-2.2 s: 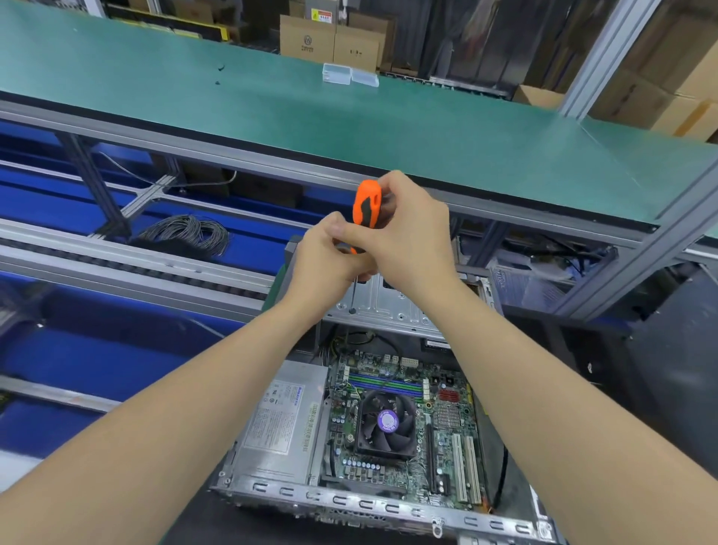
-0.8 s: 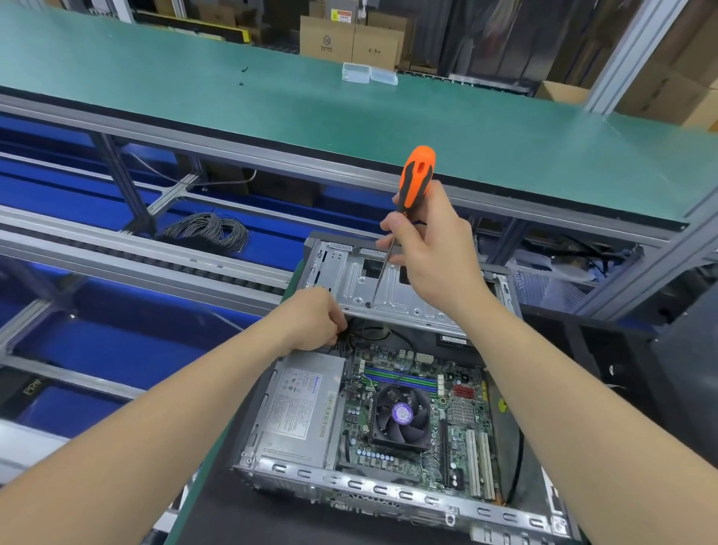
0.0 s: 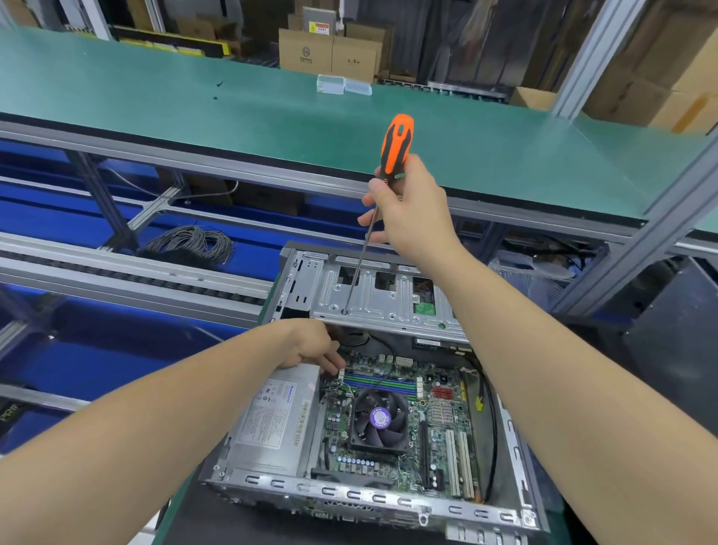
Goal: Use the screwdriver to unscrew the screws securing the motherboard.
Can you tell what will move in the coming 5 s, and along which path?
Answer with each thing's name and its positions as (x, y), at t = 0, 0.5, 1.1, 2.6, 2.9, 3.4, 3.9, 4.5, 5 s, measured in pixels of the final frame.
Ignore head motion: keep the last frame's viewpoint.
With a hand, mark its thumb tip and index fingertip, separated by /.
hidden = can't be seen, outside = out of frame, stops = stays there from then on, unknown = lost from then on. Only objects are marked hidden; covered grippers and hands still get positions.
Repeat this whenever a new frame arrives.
orange and black screwdriver: (393, 157) (403, 153) (479, 130) (360, 259) (357, 257) (349, 265) (356, 260) (350, 275) (349, 260)
left hand: (332, 344)/(335, 361) (335, 344)/(335, 364) (337, 320)/(348, 305) (349, 320)/(358, 320) (347, 320)/(355, 320) (347, 324)/(350, 331) (351, 334)/(353, 338) (343, 312)/(349, 289) (353, 294)/(307, 299)
right hand: (378, 183)/(380, 181) (386, 177)/(392, 176) (442, 158)/(460, 157) (340, 279)/(358, 275) (336, 279)/(356, 275) (330, 292)/(343, 281) (331, 279)/(352, 281) (331, 254)/(332, 261) (357, 274)/(318, 274)

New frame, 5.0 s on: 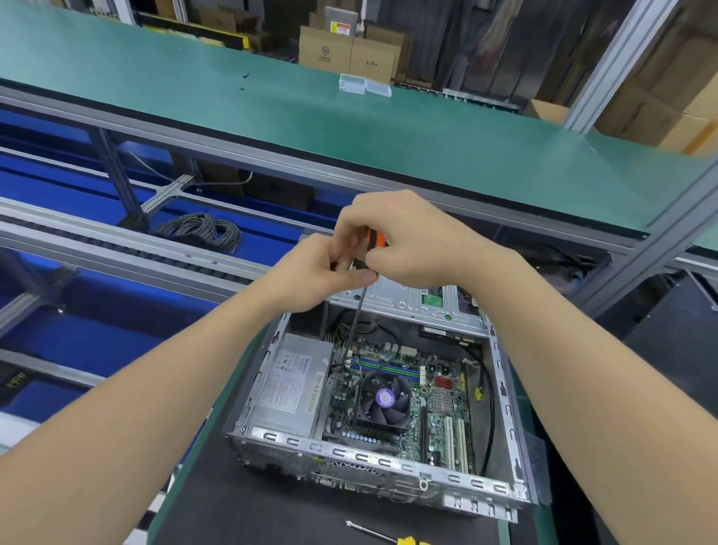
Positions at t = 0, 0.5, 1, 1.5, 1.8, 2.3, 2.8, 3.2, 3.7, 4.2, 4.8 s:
orange and black screwdriver: (371, 244) (369, 265) (367, 251) (361, 267) (377, 236) (378, 239) (372, 237) (367, 240) (399, 207) (414, 183) (379, 239)
left hand: (372, 277)/(330, 278) (394, 277)/(367, 272) (370, 279)/(341, 281) (379, 277)/(373, 272) (381, 278)/(383, 266) (388, 279)/(357, 278) (385, 287)/(369, 277) (375, 307)/(360, 301) (336, 312)/(350, 311) (373, 317)/(374, 325) (365, 325)/(364, 337)
right hand: (379, 256)/(344, 254) (348, 221)/(379, 222) (379, 261)/(359, 267) (320, 215)/(387, 232) (363, 245)/(373, 239) (360, 255)/(356, 242) (357, 253)/(360, 241) (356, 259)/(361, 254) (384, 224)/(388, 217) (397, 205)/(403, 202) (365, 256)/(374, 254)

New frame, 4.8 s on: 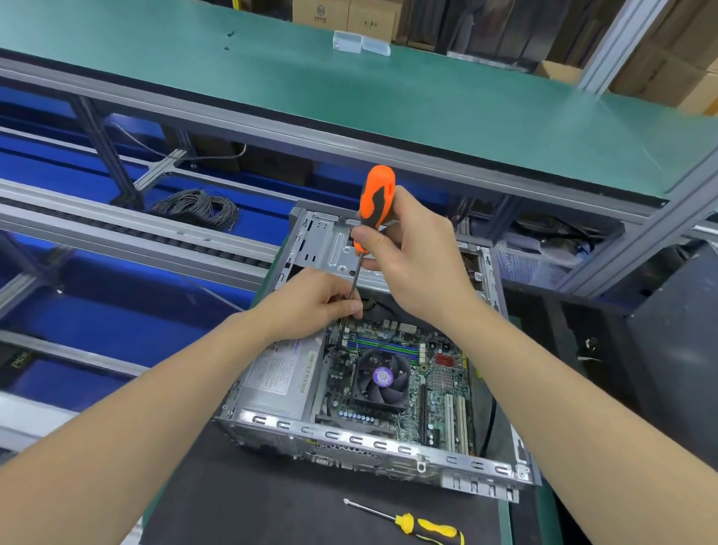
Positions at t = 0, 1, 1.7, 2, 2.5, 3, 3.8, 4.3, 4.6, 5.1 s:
orange and black screwdriver: (374, 208) (359, 214) (363, 224) (357, 210) (350, 212) (378, 179) (405, 159) (434, 151) stops
left hand: (360, 302)/(360, 314) (357, 295)/(364, 300) (354, 293)/(367, 281) (358, 288)/(360, 289) (360, 295)/(334, 291) (356, 307)/(360, 291) (359, 364)/(368, 359) (346, 369)/(359, 359) unknown
right hand: (357, 227)/(368, 224) (357, 237)/(355, 210) (379, 224)/(353, 250) (323, 213)/(340, 193) (327, 232)/(350, 232) (356, 196)/(377, 205) (383, 182)/(398, 197) (415, 175)/(426, 191) (421, 172)/(432, 189) (417, 169)/(428, 187)

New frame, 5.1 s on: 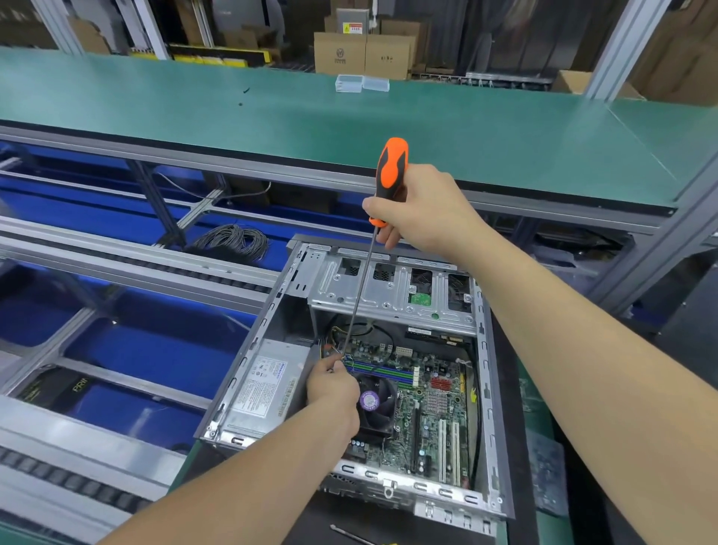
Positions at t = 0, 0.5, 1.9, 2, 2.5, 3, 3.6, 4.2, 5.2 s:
orange and black screwdriver: (388, 181) (406, 162) (351, 248) (352, 250) (345, 257) (328, 269) (323, 271) stops
left hand: (335, 362)/(340, 353) (332, 355)/(345, 361) (339, 314)/(348, 326) (335, 320)/(341, 332) (335, 316)/(332, 341) (320, 334)/(324, 346) stops
right hand: (373, 203)/(388, 218) (390, 185)/(402, 195) (334, 268)/(349, 271) (333, 271)/(348, 275) (325, 275)/(341, 277) (309, 291)/(324, 290) (304, 294)/(319, 292) stops

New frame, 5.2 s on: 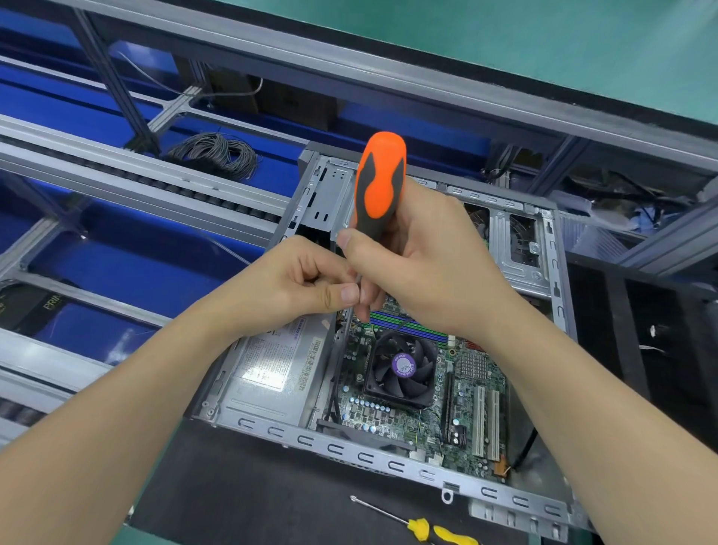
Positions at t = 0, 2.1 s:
orange and black screwdriver: (376, 198) (364, 276)
left hand: (365, 288)/(364, 311) (363, 345)/(347, 334)
right hand: (347, 233)/(366, 234) (332, 326)/(334, 304)

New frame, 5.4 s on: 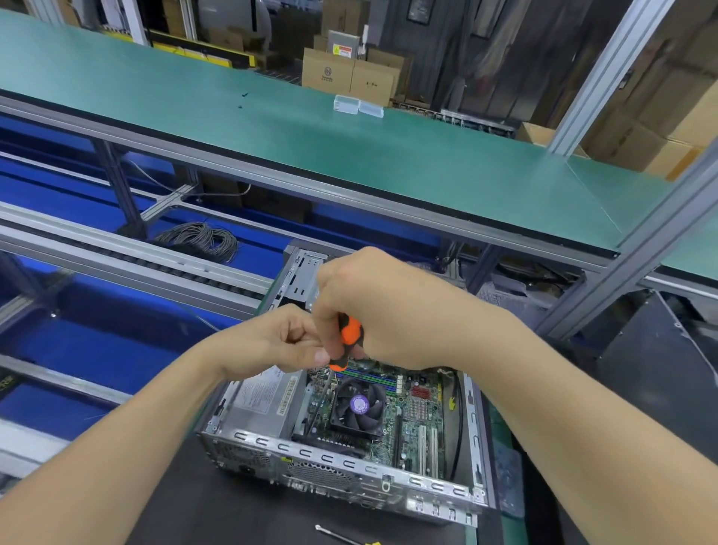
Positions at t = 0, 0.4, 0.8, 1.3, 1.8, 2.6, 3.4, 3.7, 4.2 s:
orange and black screwdriver: (348, 337) (343, 337) (326, 349) (351, 325) (336, 327) (342, 335) (335, 314) (333, 326) (317, 302)
left hand: (339, 345)/(339, 357) (339, 371)/(293, 345) (355, 379)/(331, 356) (338, 348)/(328, 347) (336, 367)/(309, 352) (332, 349)/(334, 350) (343, 358)/(332, 350) (339, 351)/(297, 354) (338, 364)/(339, 338)

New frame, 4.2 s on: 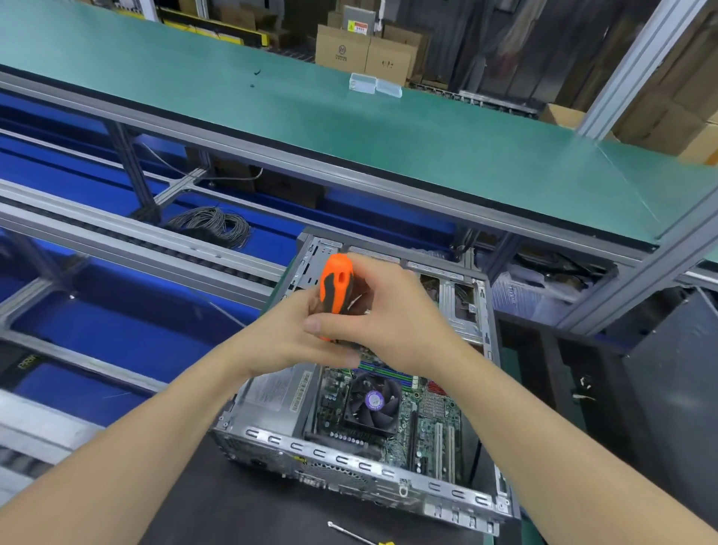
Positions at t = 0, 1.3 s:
orange and black screwdriver: (334, 296) (425, 221)
left hand: (356, 362)/(357, 335) (338, 339)/(346, 349)
right hand: (318, 318)/(324, 296) (400, 241)/(401, 250)

